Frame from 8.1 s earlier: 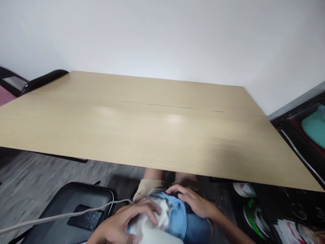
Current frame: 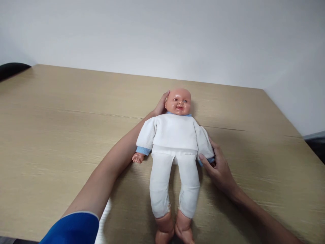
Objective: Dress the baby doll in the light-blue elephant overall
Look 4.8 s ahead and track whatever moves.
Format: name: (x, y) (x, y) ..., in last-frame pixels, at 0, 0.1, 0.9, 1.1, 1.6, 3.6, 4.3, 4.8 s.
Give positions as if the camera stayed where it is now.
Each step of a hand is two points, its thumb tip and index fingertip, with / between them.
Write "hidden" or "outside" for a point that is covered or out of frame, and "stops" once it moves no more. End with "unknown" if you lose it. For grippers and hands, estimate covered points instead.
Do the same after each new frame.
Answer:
left hand: (170, 88)/(183, 97) (170, 87)/(183, 97) (167, 86)/(182, 98) (167, 86)/(182, 98) (167, 87)/(179, 101) outside outside unknown
right hand: (199, 155)/(205, 138) (199, 155)/(205, 138) (200, 154)/(205, 140) (199, 154)/(204, 140) (199, 154)/(205, 140) outside outside outside

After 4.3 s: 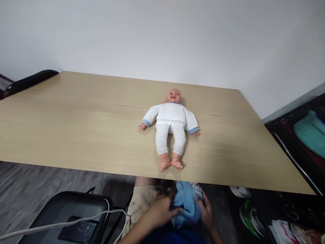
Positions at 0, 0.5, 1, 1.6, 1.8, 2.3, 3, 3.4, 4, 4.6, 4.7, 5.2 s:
light-blue elephant overall: (187, 203) (183, 192) (188, 155) (176, 129) (175, 128) (177, 129) (177, 131) (177, 128) (181, 128) (182, 123) (184, 122) (179, 149)
left hand: (182, 212)/(179, 194) (171, 185)/(180, 154) (195, 144)/(188, 139) (182, 114)/(176, 111) (178, 113)/(173, 109) (173, 123)/(168, 118) (169, 128)/(173, 124) (162, 132)/(170, 129) (170, 126)/(173, 127) (175, 133)/(180, 122) (182, 129)/(187, 117) (173, 144)/(167, 148)
right hand: (196, 197)/(193, 187) (194, 206)/(190, 196) (218, 159)/(220, 135) (184, 118)/(188, 108) (183, 117)/(186, 110) (190, 123)/(184, 114) (186, 138)/(180, 133) (184, 143)/(177, 136) (197, 149)/(181, 140) (185, 140)/(174, 119) (182, 132)/(178, 118) (178, 144)/(177, 139)

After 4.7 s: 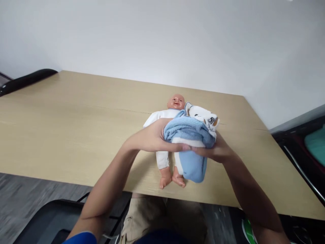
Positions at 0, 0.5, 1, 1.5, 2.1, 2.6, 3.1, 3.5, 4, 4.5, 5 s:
light-blue elephant overall: (191, 139) (183, 165) (175, 164) (176, 165) (172, 174) (172, 175) (172, 174) (172, 160) (174, 159) (177, 159) (180, 161)
left hand: (190, 149)/(195, 134) (176, 161)/(169, 164) (165, 160)/(164, 158) (163, 163)/(161, 159) (160, 172)/(159, 170) (157, 171)/(158, 170) (158, 173)/(157, 160) (156, 160)/(157, 158) (157, 161)/(158, 148) (180, 149)/(174, 135) (183, 159)/(190, 151)
right hand: (188, 149)/(183, 131) (182, 160)/(180, 153) (175, 162)/(174, 157) (176, 162)/(180, 160) (171, 172)/(170, 168) (171, 173)/(169, 165) (171, 172)/(169, 162) (169, 161)/(169, 156) (180, 160)/(182, 152) (185, 150)/(182, 139) (193, 146)/(187, 144)

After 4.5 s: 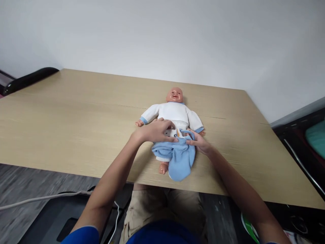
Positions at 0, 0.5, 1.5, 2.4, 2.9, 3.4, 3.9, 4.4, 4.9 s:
light-blue elephant overall: (176, 152) (178, 153) (180, 153) (180, 146) (180, 142) (180, 144) (182, 153) (180, 157) (181, 162)
left hand: (179, 142)/(173, 129) (181, 150)/(189, 144) (183, 150)/(186, 148) (176, 157)/(184, 151) (183, 145)/(179, 147) (183, 149)/(188, 143) (183, 151)/(187, 146) (180, 153)/(185, 146) (176, 161)/(185, 149)
right hand: (184, 143)/(181, 134) (192, 139)/(186, 138) (195, 165)/(190, 160) (194, 145)/(184, 147) (189, 141)/(187, 136) (184, 149)/(183, 143) (182, 162)/(187, 151) (184, 163)/(186, 165) (187, 170)/(190, 166)

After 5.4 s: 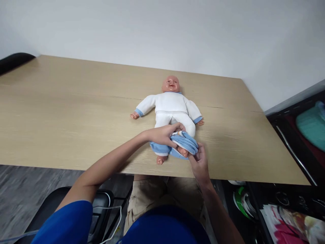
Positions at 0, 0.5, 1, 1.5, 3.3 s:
light-blue elephant overall: (179, 144) (177, 138) (173, 138) (172, 132) (172, 123)
left hand: (178, 148)/(185, 133) (179, 144)/(179, 139) (166, 142)/(164, 130) (159, 126)/(155, 125) (156, 113)/(154, 115)
right hand: (186, 150)/(191, 144) (190, 145)/(189, 138) (188, 141)/(189, 136) (185, 121)/(185, 124) (187, 115)/(186, 115)

